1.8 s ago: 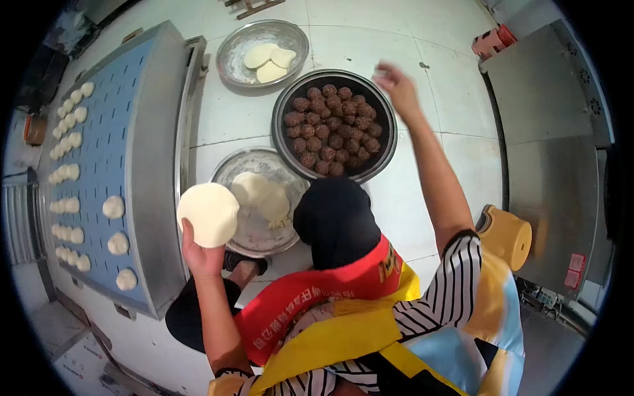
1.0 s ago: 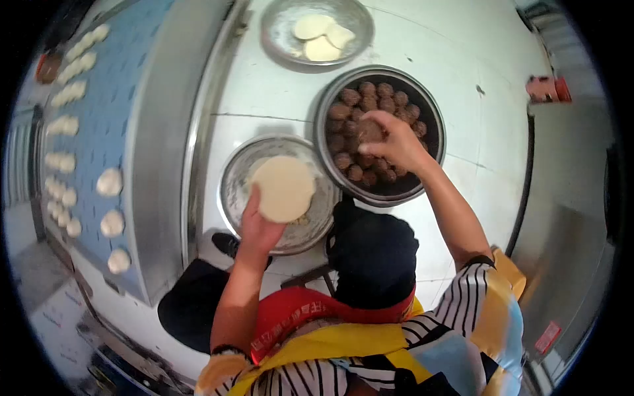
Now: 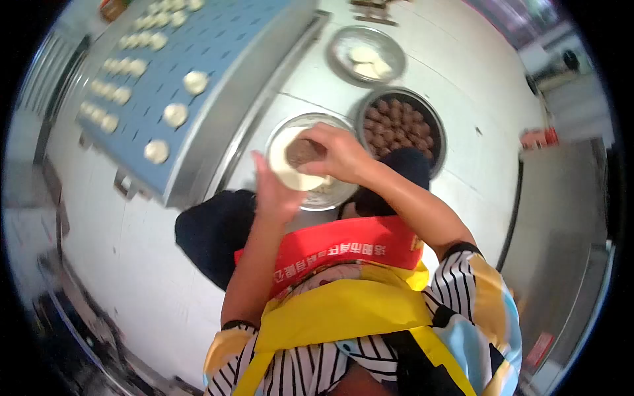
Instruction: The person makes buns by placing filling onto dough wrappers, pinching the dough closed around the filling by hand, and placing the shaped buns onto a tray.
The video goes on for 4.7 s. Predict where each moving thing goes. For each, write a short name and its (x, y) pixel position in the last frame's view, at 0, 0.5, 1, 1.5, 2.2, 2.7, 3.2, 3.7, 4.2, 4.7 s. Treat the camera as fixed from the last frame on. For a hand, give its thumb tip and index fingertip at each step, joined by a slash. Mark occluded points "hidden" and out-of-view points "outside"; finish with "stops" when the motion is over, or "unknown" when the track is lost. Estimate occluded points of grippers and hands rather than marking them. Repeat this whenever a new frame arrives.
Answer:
round dough wrapper: (294, 161) (284, 145) (302, 138) (322, 127) (344, 123) (285, 158) (292, 179) (297, 176) (294, 179) (294, 181)
brown filling ball: (302, 153) (398, 150) hidden hidden hidden hidden hidden hidden hidden hidden
brown filling ball: hidden hidden (429, 135) (428, 137) (381, 102) (283, 146) (287, 172) (294, 168) (293, 173) (295, 179)
left hand: (253, 151)/(297, 136) (255, 133)/(277, 129) (278, 124)/(295, 125) (299, 111)/(316, 113) (317, 110)/(341, 109) (285, 148)/(284, 134) (288, 174)/(284, 156) (295, 167)/(287, 155) (292, 171)/(286, 159) (291, 169)/(287, 160)
right hand: (307, 167)/(302, 138) (396, 148)/(400, 148) (367, 144)/(374, 144) (422, 142)/(423, 138) (380, 121)/(374, 105) (299, 165)/(285, 135) (299, 148)/(301, 151) (303, 156)/(306, 153) (301, 163)/(302, 163) (302, 169)/(302, 166)

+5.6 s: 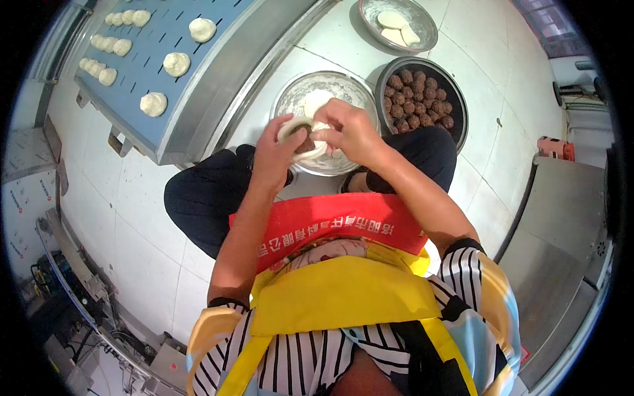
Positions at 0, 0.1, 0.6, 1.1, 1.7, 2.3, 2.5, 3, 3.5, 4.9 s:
brown filling ball: (303, 141) (303, 138) (301, 126) (303, 140) (303, 145) (295, 133) (298, 138) (295, 136) (294, 135) hidden
left hand: (301, 130)/(300, 117) (302, 130)/(299, 118) (292, 120)/(289, 107) (298, 135)/(298, 121) (302, 140)/(302, 124) (257, 124)/(291, 109) (268, 120)/(300, 113) (260, 132)/(287, 115) (261, 111)/(303, 115) (286, 115)/(307, 117)
right hand: (316, 137)/(317, 131) (314, 135)/(316, 130) (313, 124)/(321, 117) (317, 145)/(316, 134) (313, 146)/(311, 136) (309, 132)/(311, 128) (309, 140)/(309, 134) (305, 138)/(304, 129) (304, 139)/(302, 130) (286, 155)/(294, 119)

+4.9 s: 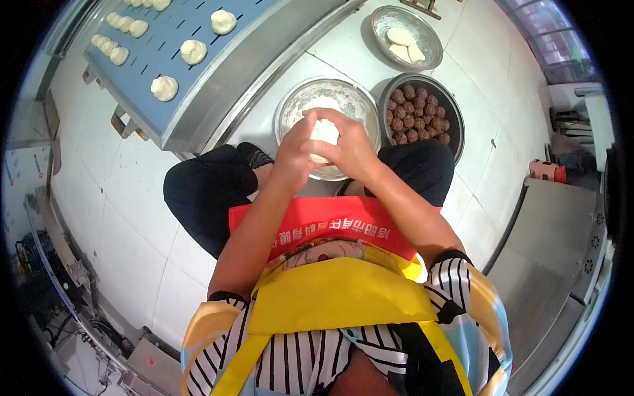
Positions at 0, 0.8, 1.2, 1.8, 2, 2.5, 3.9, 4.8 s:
round dough wrapper: (322, 139) (318, 135) (315, 142) (313, 144) (312, 144) (317, 138) (338, 149) (321, 146)
left hand: (305, 111)/(320, 117) (293, 108)/(313, 110) (286, 108)/(314, 116) (290, 110)/(309, 119) (280, 112)/(312, 113) (289, 110)/(320, 108) (315, 115)/(336, 117) (296, 118)/(319, 121)
right hand: (303, 148)/(312, 116) (301, 136)/(304, 118) (297, 148)/(298, 126) (294, 147)/(287, 128) (294, 139)/(290, 131) (297, 131)/(305, 124) (321, 149)/(314, 131) (313, 150)/(313, 110)

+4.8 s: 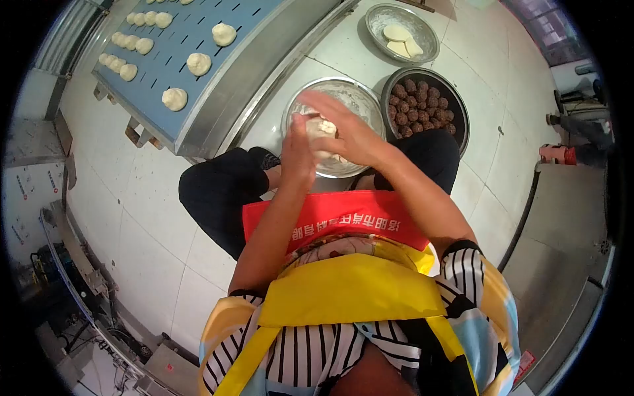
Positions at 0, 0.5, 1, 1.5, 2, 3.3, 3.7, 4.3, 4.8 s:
round dough wrapper: (319, 136) (315, 142) (317, 143) (308, 119) (307, 130) (316, 116) (315, 124) (310, 127) (307, 130)
left hand: (293, 112)/(317, 115) (280, 109)/(321, 117) (291, 120)/(328, 119) (322, 125)/(306, 97) (271, 111)/(307, 109) (281, 96)/(319, 98) (283, 100)/(321, 108) (277, 103)/(313, 104) (268, 103)/(311, 103)
right hand: (311, 139)/(307, 103) (319, 141)/(326, 128) (320, 126)/(330, 117) (337, 83)/(342, 90) (317, 142)/(299, 109) (300, 139)/(305, 103) (299, 140)/(299, 107) (293, 138)/(297, 105) (292, 149)/(293, 110)

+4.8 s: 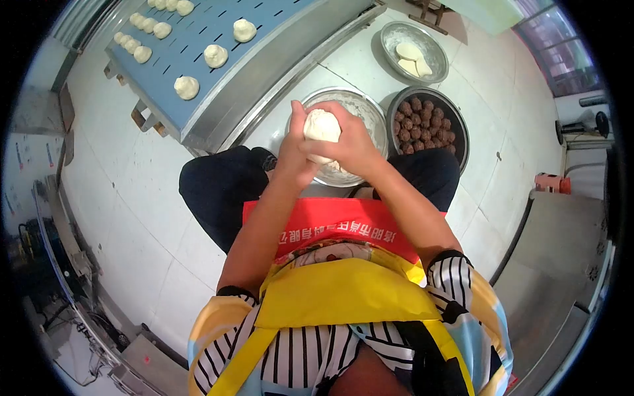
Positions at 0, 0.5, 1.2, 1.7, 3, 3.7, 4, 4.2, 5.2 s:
round dough wrapper: (322, 134) (320, 134) (314, 131) (304, 128) (272, 9) (271, 11) hidden hidden hidden
left hand: (287, 103)/(327, 109) (294, 117)/(319, 107) (290, 114)/(316, 110) (271, 104)/(305, 105) (251, 84)/(232, 63) (249, 84)/(232, 64) unknown
right hand: (305, 150)/(311, 112) (306, 154)/(307, 110) (301, 144)/(301, 105) (304, 144)/(296, 106) (278, 13)/(265, 9) (269, 17)/(265, 5) unknown

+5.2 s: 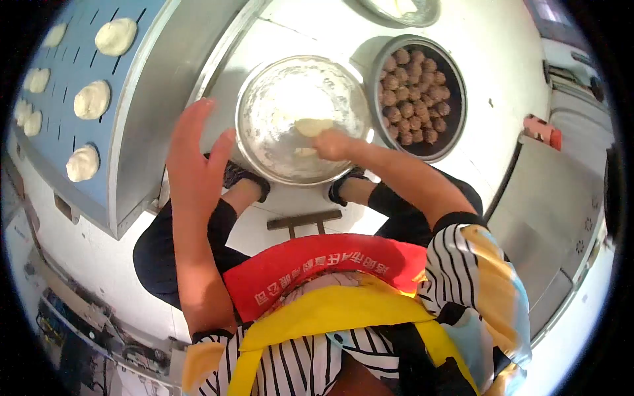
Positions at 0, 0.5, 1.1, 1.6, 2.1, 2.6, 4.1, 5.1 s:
round dough wrapper: (314, 127) (447, 226) (319, 118) (342, 113) (352, 117) (395, 154) (326, 334) (319, 305)
brown filling ball: hidden hidden (447, 127) (445, 123) (445, 115) (408, 146) (317, 287) (313, 256)
left hand: (225, 133)/(210, 104) (298, 158)/(354, 103) (275, 109)/(296, 97) (310, 97)/(326, 95) (319, 102)/(336, 100) (325, 117)/(364, 103) (312, 264)/(301, 221) (301, 233)/(288, 202)
right hand: (320, 154)/(319, 150) (419, 156)/(436, 156) (419, 124)/(429, 119) (443, 121)/(443, 119) (442, 124)/(448, 115) (389, 159)/(384, 116) (324, 236)/(330, 230) (323, 229)/(324, 223)

